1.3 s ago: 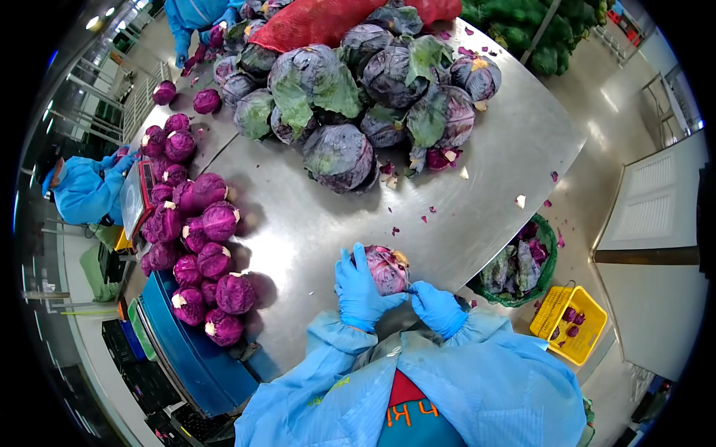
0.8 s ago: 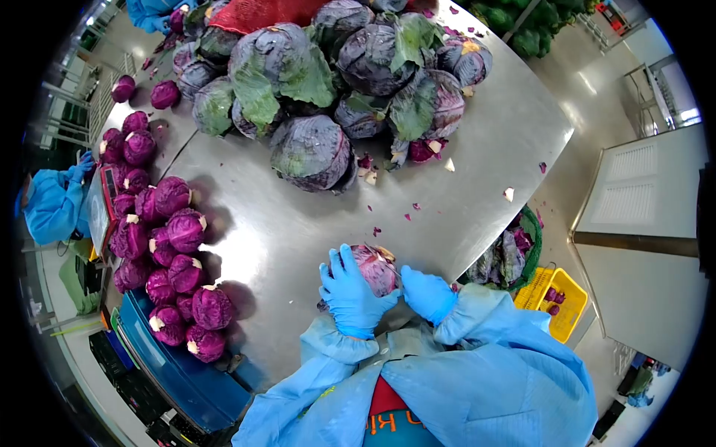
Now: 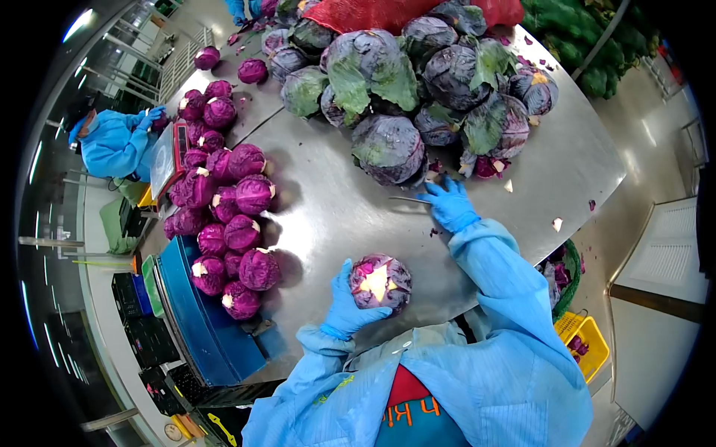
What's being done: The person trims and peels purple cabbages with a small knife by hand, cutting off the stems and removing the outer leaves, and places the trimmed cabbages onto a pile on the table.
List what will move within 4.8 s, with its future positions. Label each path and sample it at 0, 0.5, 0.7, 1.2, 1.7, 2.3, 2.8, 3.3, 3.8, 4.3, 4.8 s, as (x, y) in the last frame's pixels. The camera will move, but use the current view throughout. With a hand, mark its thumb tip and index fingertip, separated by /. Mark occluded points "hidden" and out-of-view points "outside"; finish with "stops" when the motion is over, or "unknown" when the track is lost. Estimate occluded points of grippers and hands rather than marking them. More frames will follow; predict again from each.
purple cabbage with cut stem: (379, 284) (424, 261) (441, 253) (449, 257) (448, 268) (436, 276) (433, 282) (408, 284) (409, 277) (421, 270) (431, 264)
small knife: (412, 200) (453, 232) (471, 247) (460, 232) (487, 223) (468, 236) (449, 248) (555, 248) (450, 254) (448, 244) (446, 234)
purple cabbage leaf: hidden hidden hidden hidden (462, 241) (549, 306) (549, 306) (549, 306) (549, 306) (549, 306) hidden
left hand: (387, 310)/(348, 266) (437, 291)/(389, 245) (456, 278)/(410, 237) (468, 274)/(441, 216) (456, 294)/(428, 244) (440, 307)/(415, 258) (446, 284)/(424, 248) (410, 284)/(385, 260) (407, 264)/(384, 257) (438, 289)/(406, 242) (450, 286)/(411, 243)
right hand: (435, 209)/(423, 198) (527, 275)/(529, 260) (472, 263)/(486, 240) (469, 253)/(476, 242) (481, 240)/(478, 245) (499, 264)/(506, 253) (455, 261)/(459, 262) (542, 273)/(548, 264) (448, 279)/(447, 268) (438, 277)/(448, 251) (455, 248)/(453, 244)

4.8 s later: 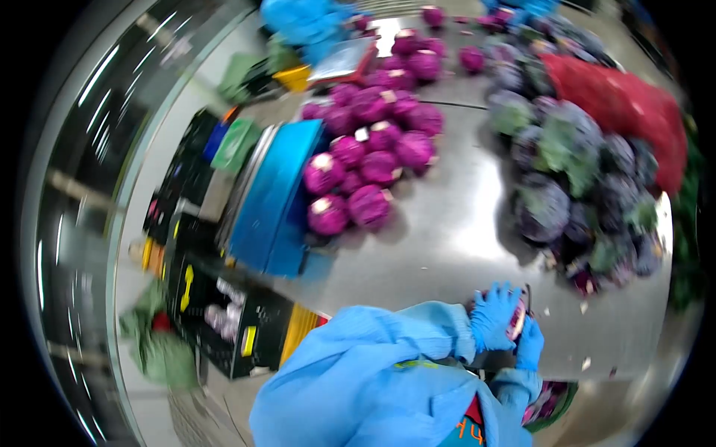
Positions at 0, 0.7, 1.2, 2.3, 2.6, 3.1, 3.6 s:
purple cabbage with cut stem: (506, 315) (480, 303) (493, 336) (486, 321) (489, 327) (492, 327) (500, 329)
small knife: (528, 303) (563, 389) hidden (526, 307) (516, 314) (499, 325) (511, 320)
purple cabbage leaf: hidden hidden hidden (442, 330) (506, 321) stops
left hand: (510, 341)/(514, 288) (478, 314)/(464, 271) (489, 333)/(514, 305) (434, 304)/(436, 281) (482, 345)/(501, 290) (491, 348)/(498, 293) (501, 350)/(507, 299)
right hand: (528, 318)/(524, 315) (552, 390)/(557, 395) (510, 347)/(517, 335) (504, 322)/(511, 315) (512, 333)/(510, 332) (500, 338)/(497, 350) (509, 337)/(502, 350)

